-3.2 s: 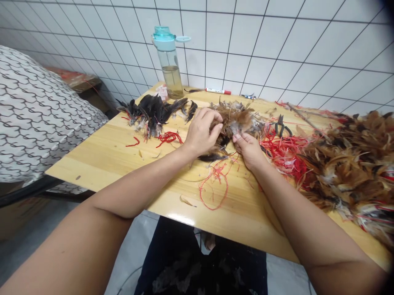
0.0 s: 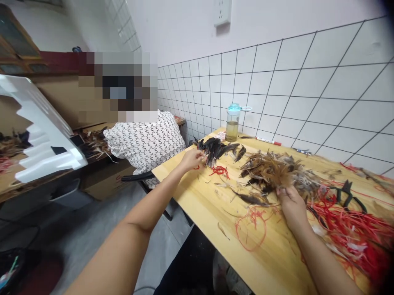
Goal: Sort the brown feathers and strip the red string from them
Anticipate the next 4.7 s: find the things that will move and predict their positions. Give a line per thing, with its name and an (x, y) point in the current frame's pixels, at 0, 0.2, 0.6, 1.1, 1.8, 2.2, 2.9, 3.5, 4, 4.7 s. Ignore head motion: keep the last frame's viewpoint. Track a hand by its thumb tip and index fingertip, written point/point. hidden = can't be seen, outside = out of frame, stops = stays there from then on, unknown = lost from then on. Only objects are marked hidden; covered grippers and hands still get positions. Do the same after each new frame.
bundle of brown feathers: (277, 174) (277, 176) (279, 177) (283, 177) (258, 151) (232, 150) (250, 147) (249, 145) (240, 149) (242, 150)
short red string: hidden hidden (229, 172) (228, 162) (232, 159) (230, 161) (235, 155) (238, 158) (234, 159) (231, 159)
left hand: (203, 157)/(205, 158) (220, 165)/(222, 165) (227, 167)/(227, 169) (235, 156)/(233, 159) (231, 158)/(230, 161) (229, 159)/(228, 162) (222, 155)/(224, 157) (227, 160)/(229, 161) (229, 162)/(227, 164) (218, 159)/(219, 161)
right hand: (280, 189)/(278, 195) (279, 190)/(277, 197) (277, 188)/(277, 197) (276, 187)/(277, 194) (254, 163)/(256, 167) (228, 160)/(233, 163) (243, 158)/(249, 161) (244, 157)/(250, 160) (236, 160)/(239, 163) (239, 159)/(240, 164)

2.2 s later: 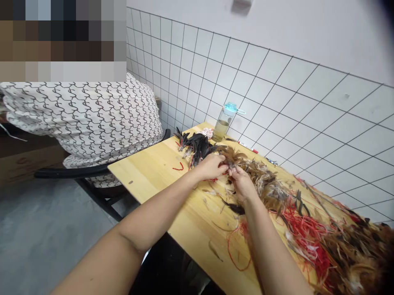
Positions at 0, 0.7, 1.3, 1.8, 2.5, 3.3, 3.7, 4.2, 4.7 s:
bundle of brown feathers: (233, 158) (250, 158) (252, 157) (240, 158) (240, 159) (231, 173) (228, 162) (233, 178) (225, 170)
short red string: (227, 170) (233, 164) (236, 167) (231, 168) (227, 166) (229, 176) hidden hidden hidden
left hand: (226, 167)/(224, 170) (217, 160)/(218, 163) (223, 168)/(223, 168) (224, 169)/(221, 171) (212, 164)/(212, 166) (232, 171)/(231, 175) (231, 166)/(230, 168) (236, 178)/(235, 183) (232, 168)/(229, 169)
right hand: (227, 169)/(231, 173) (243, 168)/(246, 172) (244, 169)/(249, 172) (234, 169)/(236, 173) (237, 168)/(235, 173) (229, 180)/(225, 180) (239, 171)/(240, 180) (236, 175)/(235, 176) (233, 174)/(236, 184)

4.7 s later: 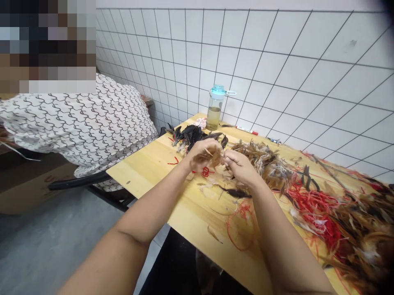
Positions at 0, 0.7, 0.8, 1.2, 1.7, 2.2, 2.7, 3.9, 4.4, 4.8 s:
bundle of brown feathers: (213, 156) (230, 142) (232, 140) (228, 141) (227, 141) (226, 142) (223, 143) (221, 143) stops
short red string: hidden (227, 153) (228, 151) (224, 157) (225, 154) (224, 157) (223, 159) (222, 157) (221, 159) (222, 154)
left hand: (220, 152)/(219, 154) (223, 155)/(225, 158) (223, 153)/(224, 157) (225, 152)/(222, 154) (224, 155)/(226, 151) (222, 155)/(227, 154) (221, 156)/(225, 156) (223, 155)/(224, 153) (222, 157)/(223, 155) (218, 154)/(220, 152)
right hand: (221, 158)/(226, 167) (224, 156)/(230, 157) (224, 156)/(230, 157) (223, 160)/(226, 156) (223, 158)/(227, 158) (220, 161)/(225, 161) (218, 160)/(223, 163) (218, 160)/(225, 161) (217, 160)/(220, 161) (224, 156)/(228, 159)

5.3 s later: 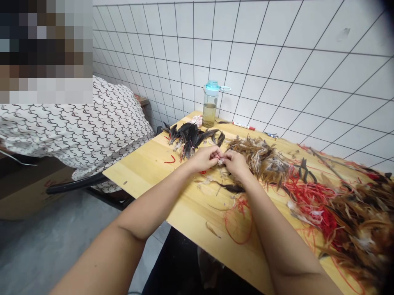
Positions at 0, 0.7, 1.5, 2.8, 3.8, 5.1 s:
bundle of brown feathers: (220, 159) (223, 162) (223, 162) (230, 163) (232, 159) (228, 147)
right hand: (222, 160)/(219, 161) (224, 157)/(220, 156) (224, 157)/(222, 160) (233, 157)/(227, 159) (239, 154)/(234, 156) (225, 156)/(227, 156)

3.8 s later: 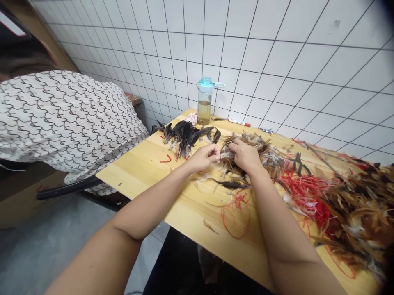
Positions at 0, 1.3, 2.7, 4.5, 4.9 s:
bundle of brown feathers: (227, 156) (224, 144) (265, 137) outside outside
short red string: hidden (220, 152) (261, 145) hidden hidden
left hand: (221, 159)/(218, 157) (218, 155)/(217, 156) (217, 147)/(215, 143) (221, 161)/(220, 159) (243, 202)/(232, 195)
right hand: (234, 150)/(230, 153) (221, 153)/(223, 153) (255, 153)/(254, 156) (392, 256)/outside (281, 204)/(279, 195)

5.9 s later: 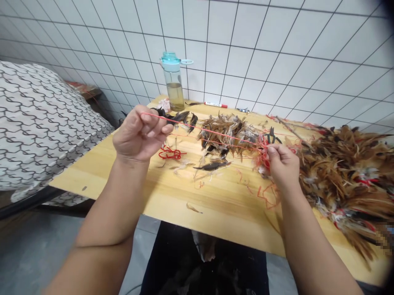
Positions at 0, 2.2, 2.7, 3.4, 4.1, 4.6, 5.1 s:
thin orange-red string: (228, 136) (267, 203) (302, 193) (280, 221) (275, 232) stops
long red string: hidden hidden hidden hidden (277, 150) (321, 110) outside
left hand: (143, 108)/(152, 125) (285, 288)/(272, 273) (292, 206)/(289, 209) (272, 151)/(274, 152) (274, 142)/(275, 143) (338, 75)/(340, 78) outside
right hand: (269, 149)/(264, 152) (292, 146)/(290, 145) (311, 152)/(307, 151) (283, 180)/(277, 184) (260, 200)/(259, 188) (274, 172)/(273, 163) (293, 163)/(301, 150)

